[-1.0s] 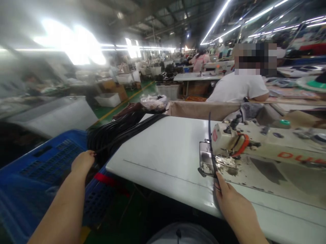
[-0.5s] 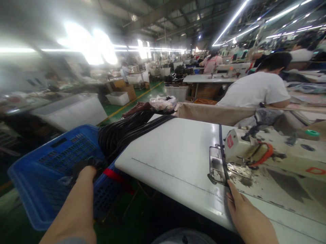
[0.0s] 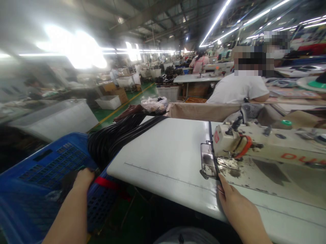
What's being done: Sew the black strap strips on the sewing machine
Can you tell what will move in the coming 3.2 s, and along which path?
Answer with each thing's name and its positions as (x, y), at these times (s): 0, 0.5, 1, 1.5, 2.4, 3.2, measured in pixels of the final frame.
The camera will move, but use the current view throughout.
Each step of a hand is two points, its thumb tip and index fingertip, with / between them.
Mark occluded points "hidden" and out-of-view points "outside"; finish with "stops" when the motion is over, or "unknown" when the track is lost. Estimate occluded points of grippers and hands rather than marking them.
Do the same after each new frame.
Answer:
long black strap strip: (127, 139) (135, 135) stops
left hand: (97, 168)/(93, 170) (156, 156)/(158, 154) (213, 178)/(218, 173) (215, 180)/(217, 171) (212, 172)/(216, 166) (209, 155)/(214, 153)
right hand: (220, 186)/(218, 174) (222, 191)/(219, 176) (222, 189)/(221, 178) (228, 187)/(224, 184) (230, 189)/(224, 187) (232, 191)/(226, 189)

